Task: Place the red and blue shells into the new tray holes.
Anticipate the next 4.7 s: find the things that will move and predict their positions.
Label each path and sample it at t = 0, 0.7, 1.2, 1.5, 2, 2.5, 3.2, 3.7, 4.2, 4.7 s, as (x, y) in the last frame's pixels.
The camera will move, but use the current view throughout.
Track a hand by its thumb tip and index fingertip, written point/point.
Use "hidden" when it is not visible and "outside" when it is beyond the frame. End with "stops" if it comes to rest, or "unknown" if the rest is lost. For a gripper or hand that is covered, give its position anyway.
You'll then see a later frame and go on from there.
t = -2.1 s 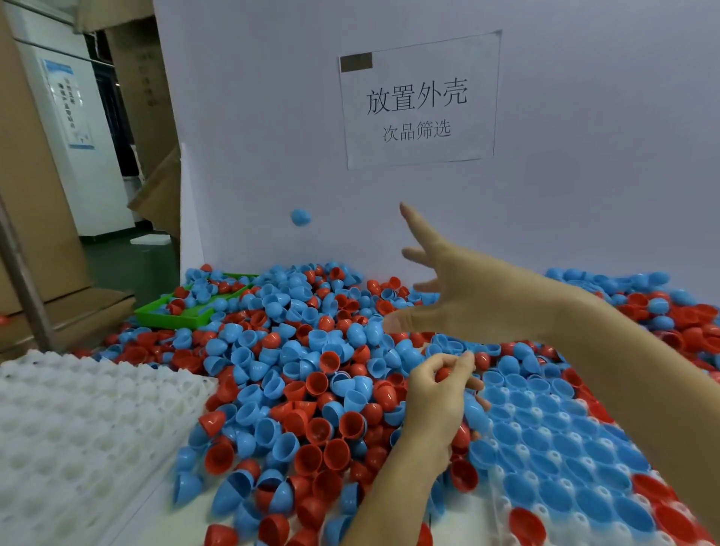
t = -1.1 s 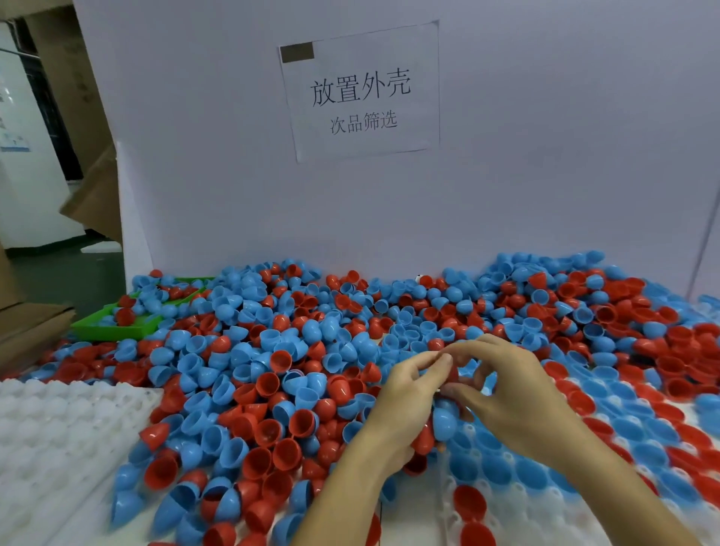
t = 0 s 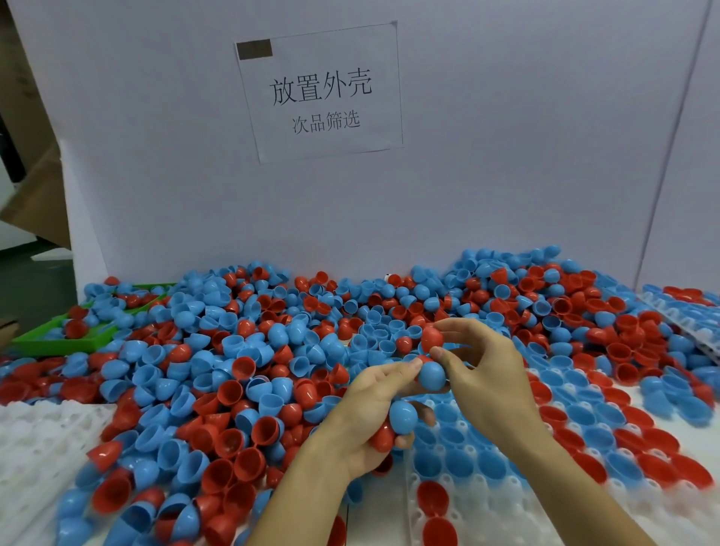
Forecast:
blue plastic shell: (432, 375) (401, 350) (155, 259) hidden hidden hidden hidden hidden hidden hidden
pair of red shell halves: (431, 340) (383, 346) (395, 352) (395, 366) (398, 352) (430, 354) (439, 372) (477, 459) (480, 519) (478, 527)
pair of red shell halves: (382, 438) (374, 418) (381, 425) (382, 425) (384, 430) (392, 435) (386, 426) (394, 424) (397, 404) (399, 403)
pair of blue shell halves: (403, 417) (385, 394) (395, 402) (394, 402) (398, 408) (408, 414) (403, 408) hidden hidden hidden
left hand: (424, 360)/(440, 373) (389, 346)/(398, 359) (397, 357)/(398, 366) (398, 350)/(400, 365) (420, 362)/(398, 352) (425, 359)/(417, 346) (396, 369)/(424, 357) (395, 387)/(419, 368) (393, 370)/(404, 357) (395, 370)/(405, 356)
right hand: (431, 345)/(430, 326) (397, 346)/(390, 336) (286, 273)/(314, 184) (373, 332)/(363, 309) (411, 350)/(408, 344) (428, 358)/(419, 358) (435, 370)/(433, 376) (464, 461)/(474, 458) (475, 515)/(474, 509) (474, 519)/(470, 504)

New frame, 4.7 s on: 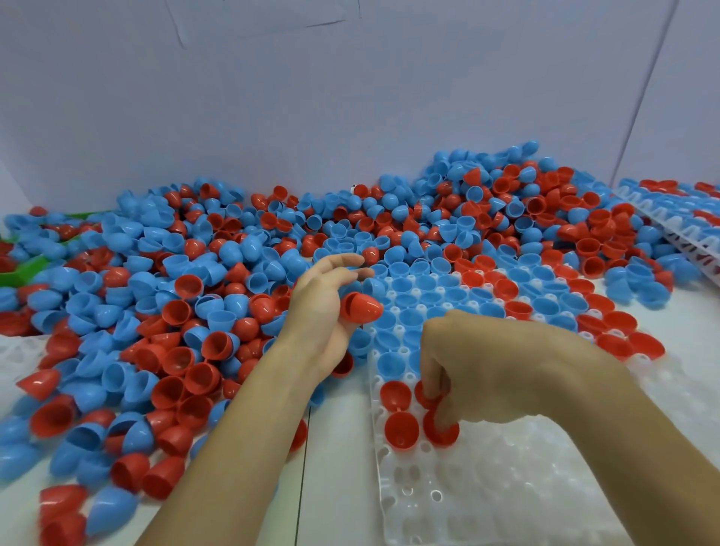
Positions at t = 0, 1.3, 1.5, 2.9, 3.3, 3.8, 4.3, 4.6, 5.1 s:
pair of red shell halves: (360, 307) (379, 273) (400, 235) (438, 288) (471, 396) (475, 409) stops
pair of blue shell halves: hidden (361, 306) (364, 311) (374, 332) (362, 316) (362, 300) (390, 274) (402, 274) (400, 279)
left hand: (354, 275)/(364, 259) (353, 269)/(367, 266) (374, 261)/(385, 268) (405, 279)/(413, 281) (368, 265)/(381, 271) (361, 265)/(384, 268) (400, 273)/(403, 251) (397, 257)/(410, 253) (388, 260)/(402, 257)
right hand: (433, 406)/(430, 394) (398, 261)/(393, 261) (421, 228)/(413, 232) (435, 293)/(427, 285) (463, 399)/(462, 390) (472, 412)/(458, 394) (402, 264)/(404, 284) (410, 267)/(418, 283) (403, 269)/(401, 264)

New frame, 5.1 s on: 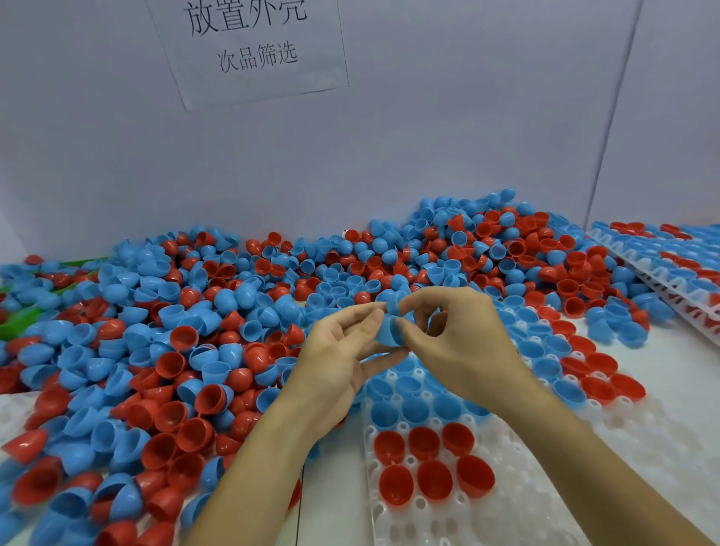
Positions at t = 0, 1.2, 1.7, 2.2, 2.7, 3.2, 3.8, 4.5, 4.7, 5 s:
pair of blue shell halves: (390, 329) (502, 458) (497, 445) stops
handful of red and blue shells: hidden hidden hidden hidden hidden (251, 304) (229, 269) (264, 315) (249, 317) (254, 317)
left hand: (379, 311)/(392, 305) (379, 317)/(384, 314) (375, 319)/(384, 319) (284, 284)/(299, 278) (239, 345)/(253, 288) (277, 330)/(270, 287) (251, 256)/(232, 241) (259, 279)/(276, 280) (245, 282)/(257, 284) (255, 291)/(264, 293)
right hand: (393, 319)/(391, 314) (488, 459)/(476, 437) (435, 345)/(425, 348) (418, 323)/(400, 318) (413, 320)/(392, 313) (412, 324)/(390, 315) (414, 321)/(393, 313) (406, 328)/(384, 318) (405, 330)/(382, 323) (397, 337)/(374, 325)

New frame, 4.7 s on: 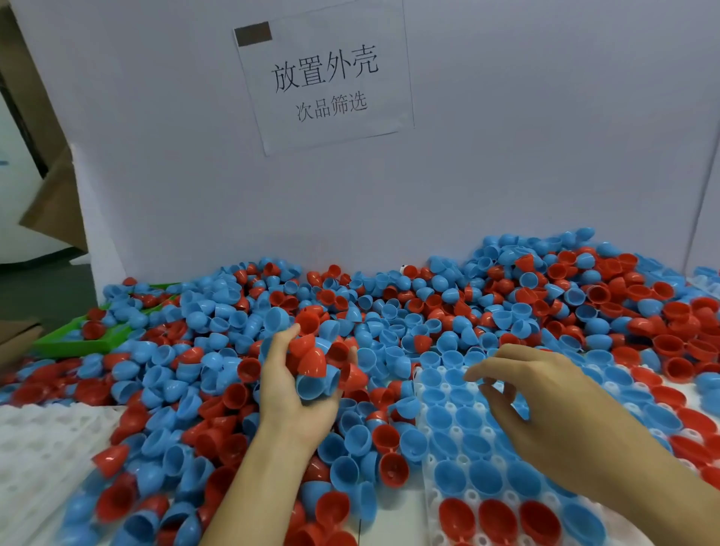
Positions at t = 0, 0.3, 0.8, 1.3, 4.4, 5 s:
pair of red shell halves: (350, 371) (351, 373) (354, 368) (351, 352) outside hidden
left hand: (311, 320)/(324, 322) (320, 329)/(328, 331) (326, 327)/(336, 328) (323, 329)/(324, 346) (313, 325)/(314, 347) (325, 329)/(317, 352)
right hand: (476, 384)/(449, 374) (466, 391)/(441, 375) (455, 399)/(425, 377) (351, 358)/(343, 359) (633, 534)/(615, 531) (360, 387)/(348, 378)

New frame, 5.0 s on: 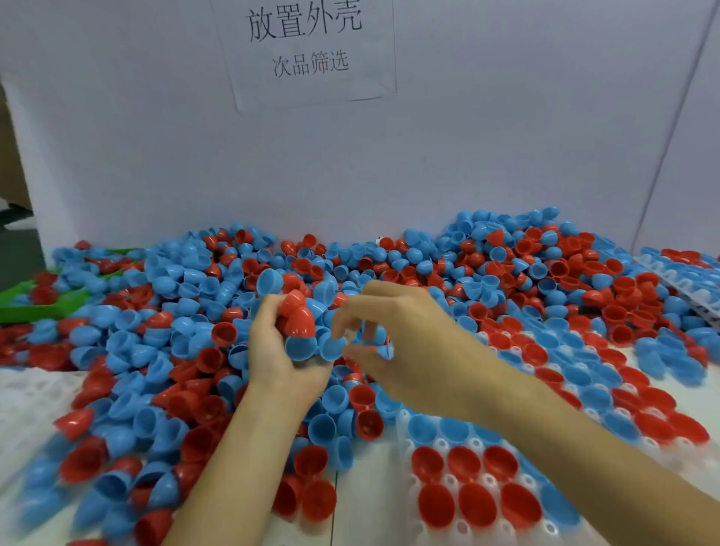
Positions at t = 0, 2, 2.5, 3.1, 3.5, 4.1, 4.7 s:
pair of blue shell halves: (334, 343) (623, 487) stops
pair of blue shell halves: hidden (336, 325) (339, 324) (342, 327) (360, 326) (366, 327) (361, 331)
left hand: (305, 293)/(297, 313) (296, 292)/(309, 285) (314, 289)/(322, 290) (319, 296)/(329, 296) (308, 289)/(323, 287) (298, 291)/(318, 288) (302, 292)/(323, 291)
right hand: (342, 345)/(330, 337) (602, 486)/(579, 462) (516, 370)/(499, 370) (343, 314)/(346, 334) (367, 321)/(362, 331) (370, 327)/(364, 328) (359, 318)/(365, 315)

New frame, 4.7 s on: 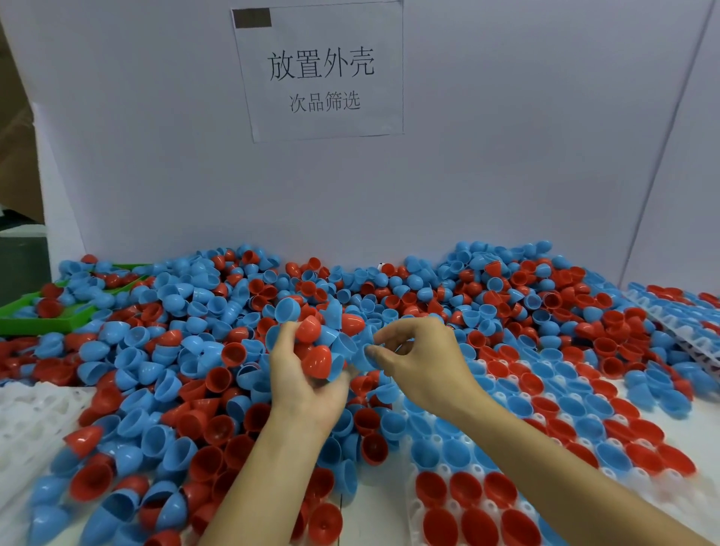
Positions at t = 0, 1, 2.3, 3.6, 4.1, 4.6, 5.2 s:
pair of blue shell halves: (367, 356) (595, 404) (652, 514) (647, 510) stops
left hand: (313, 316)/(333, 316) (328, 321)/(331, 301) (336, 318)/(337, 309) (329, 319)/(333, 314) (329, 318)/(333, 311) (331, 317)/(333, 312) (326, 317)/(330, 306)
right hand: (366, 343)/(372, 341) (598, 401)/(584, 403) (639, 508)/(618, 492) (598, 428)/(586, 422) (542, 395)/(518, 369) (532, 399)/(509, 373) (520, 389)/(494, 367)

